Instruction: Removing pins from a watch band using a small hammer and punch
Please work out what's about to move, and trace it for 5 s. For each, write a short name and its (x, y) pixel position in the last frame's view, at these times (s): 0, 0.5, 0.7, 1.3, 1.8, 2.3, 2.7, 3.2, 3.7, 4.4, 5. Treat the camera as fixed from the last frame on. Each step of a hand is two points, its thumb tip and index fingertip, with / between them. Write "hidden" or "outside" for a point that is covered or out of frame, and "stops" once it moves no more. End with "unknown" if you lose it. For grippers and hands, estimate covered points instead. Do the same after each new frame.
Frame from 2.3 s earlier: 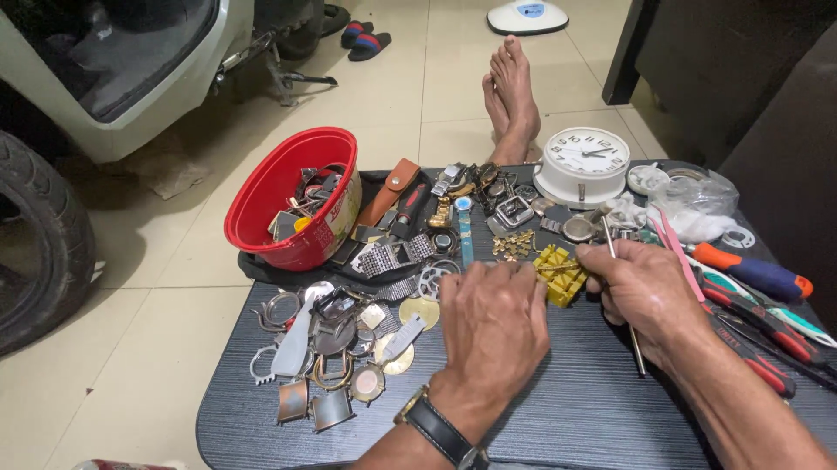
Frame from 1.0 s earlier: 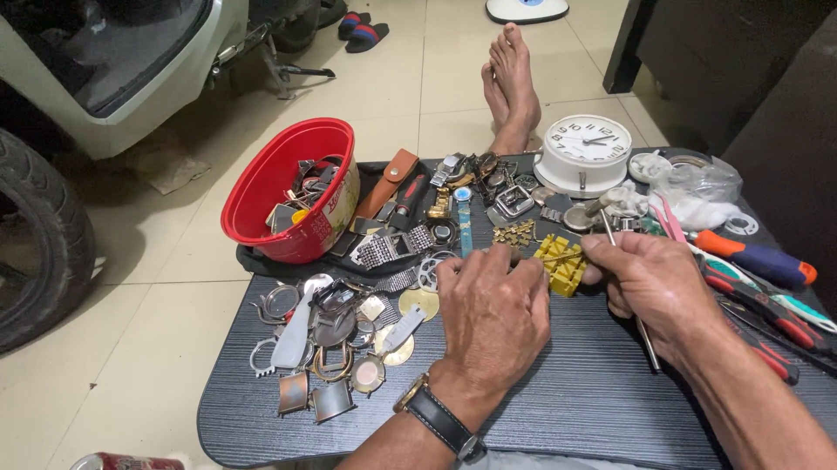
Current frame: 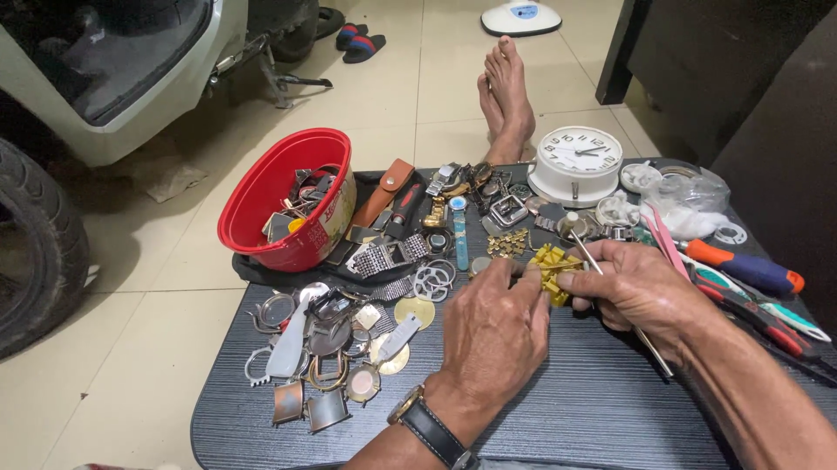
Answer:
small metal hammer: (617, 295) (626, 296) (618, 295) (629, 286) (618, 295) (619, 294) (616, 297) (618, 301) (617, 301) (618, 301) (596, 243)
small metal pin punch: hidden hidden hidden hidden hidden (514, 243) (518, 237) (521, 242) (522, 242) (533, 241) (552, 245)
left hand: (540, 297)/(538, 281) (542, 296)/(541, 275) (543, 295)/(538, 277) (541, 276)/(545, 271) (586, 281)/(580, 276) (521, 259)/(512, 237) (527, 249)/(524, 241) (528, 256)/(525, 248) (529, 258)/(524, 251) (536, 254)/(534, 248) (546, 256)/(550, 253)
right hand: (564, 279)/(563, 266) (576, 270)/(569, 265) (566, 278)/(564, 265) (601, 250)/(591, 253) (587, 243)/(557, 251) (569, 267)/(570, 255) (569, 273)/(572, 255) (569, 276)/(575, 256) (568, 275)/(568, 260) (574, 274)/(571, 259) (599, 254)/(579, 247)

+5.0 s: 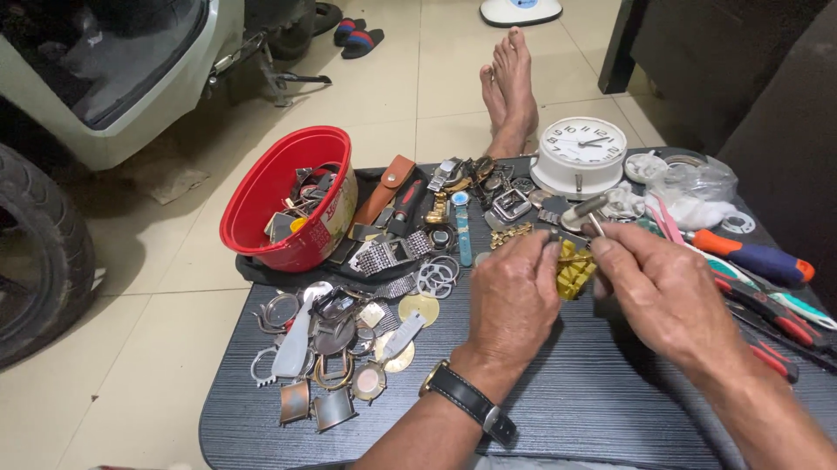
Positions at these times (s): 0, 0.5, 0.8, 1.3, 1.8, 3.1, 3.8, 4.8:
small metal hammer: (602, 235) (596, 227) (622, 242) (610, 265) (617, 265) (618, 266) (618, 266) (610, 242)
small metal pin punch: (556, 238) (558, 244) (557, 242) (525, 233) (541, 238) (535, 235) (530, 231) (563, 240)
left hand: (550, 249)/(554, 246) (554, 256)/(556, 253) (552, 257)/(553, 252) (531, 245)/(526, 248) (542, 250)/(543, 248) (541, 246)/(539, 239) (538, 244)/(536, 240) (558, 252)/(557, 249)
right hand: (604, 246)/(584, 239) (613, 250)/(604, 253) (601, 247)/(623, 240) (577, 271)/(588, 272) (575, 258)/(584, 277) (582, 263)/(577, 256) (580, 262)/(579, 258) (593, 241)/(582, 269)

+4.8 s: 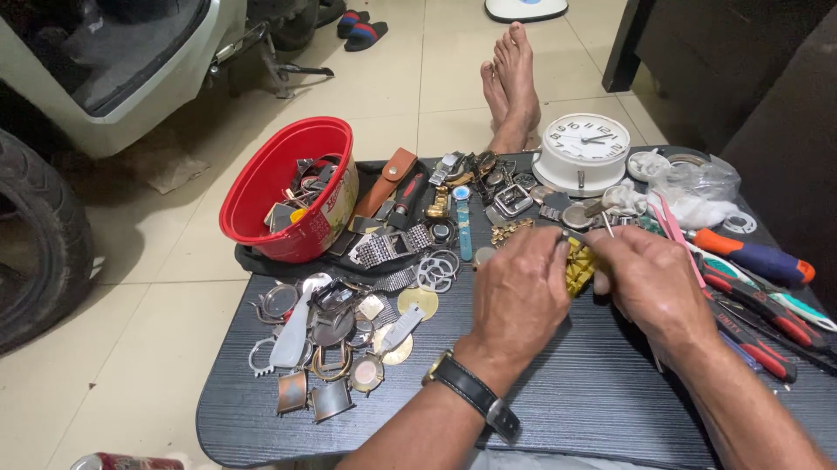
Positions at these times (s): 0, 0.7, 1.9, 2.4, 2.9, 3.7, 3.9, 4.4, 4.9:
small metal hammer: (612, 238) (606, 216) (607, 251) stops
thin gold watch band: hidden (584, 249) hidden (565, 259) (564, 259) hidden hidden hidden hidden
small metal pin punch: (565, 235) (567, 234) (551, 236) (543, 232) (540, 230) (569, 237) (570, 239) (550, 236) (545, 229)
left hand: (560, 247)/(559, 244) (560, 250)/(563, 245) (550, 247)/(549, 240) (548, 245)/(543, 237) (544, 244)/(540, 233) (561, 244)/(568, 246) (565, 251)/(569, 245) (552, 248)/(549, 238) (550, 239)/(546, 236)
right hand: (595, 236)/(583, 264) (619, 230)/(628, 222) (578, 253)/(588, 273) stops

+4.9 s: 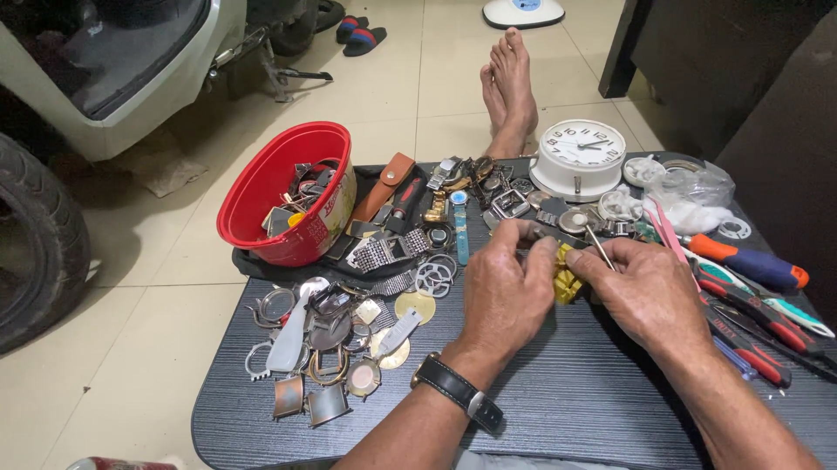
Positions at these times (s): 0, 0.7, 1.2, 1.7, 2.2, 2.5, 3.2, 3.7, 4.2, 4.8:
small metal pin punch: (541, 234) (533, 233) (534, 233) (536, 233) (556, 239) (568, 242) (547, 239) (522, 230) (530, 231) (529, 229)
left hand: (546, 244)/(543, 240) (540, 245)/(536, 238) (541, 246)/(537, 240) (539, 244)/(536, 239) (563, 248)/(560, 240) (567, 252)/(563, 257) (548, 249)/(552, 251) (521, 241)/(527, 244) (537, 245)/(537, 242) (537, 243)/(538, 237)

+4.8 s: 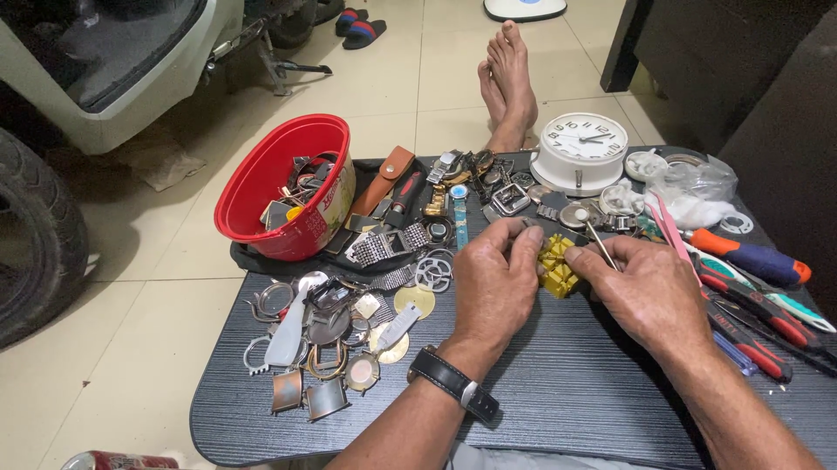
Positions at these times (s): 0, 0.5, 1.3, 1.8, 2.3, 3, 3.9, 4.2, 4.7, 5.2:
small metal pin punch: (530, 223) (539, 228) (549, 241) (535, 225) (535, 225) (524, 223) stops
left hand: (537, 237)/(539, 231) (539, 240)/(540, 235) (551, 251)/(543, 256) (539, 232)/(535, 232) (537, 238)/(535, 232) (526, 235)/(525, 240) (537, 240)/(539, 244) stops
right hand: (576, 257)/(589, 274) (575, 256)/(588, 272) (574, 256)/(586, 274) (570, 259)/(586, 278) (569, 257)/(584, 282) (563, 254)/(580, 289) (564, 253)/(580, 285) (569, 251)/(579, 278) (568, 263)/(571, 252) (574, 269)/(570, 248)

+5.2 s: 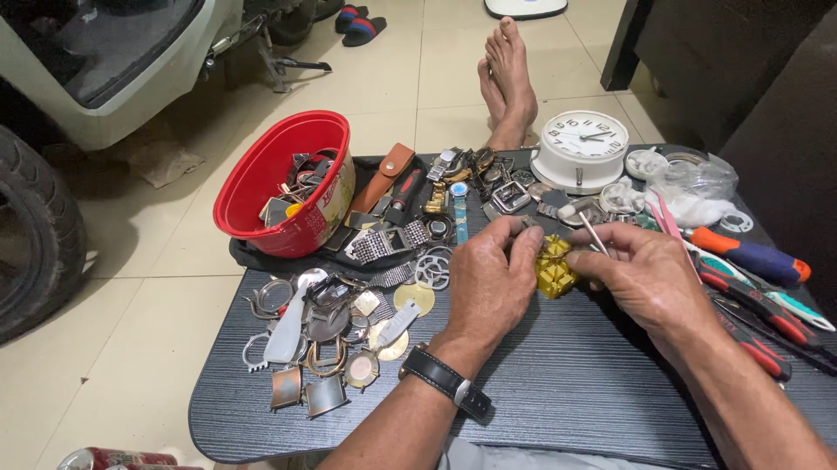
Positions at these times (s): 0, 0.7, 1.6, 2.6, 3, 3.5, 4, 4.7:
small metal hammer: (602, 248) (595, 247) (611, 246) (608, 248) (606, 248) (609, 251) (619, 254) (622, 269)
left hand: (534, 236)/(535, 242) (537, 237)/(536, 242) (526, 238)/(526, 193) (555, 252)/(541, 252) (555, 249)/(543, 248) (557, 249)/(547, 251) (544, 252)/(542, 252) (535, 239)/(544, 225)
right hand: (575, 267)/(571, 246) (575, 267)/(566, 249) (587, 260)/(575, 249) (583, 261)/(572, 254) (581, 262)/(568, 248) (568, 266)/(569, 253) (591, 268)/(591, 257) (589, 256)/(581, 258)

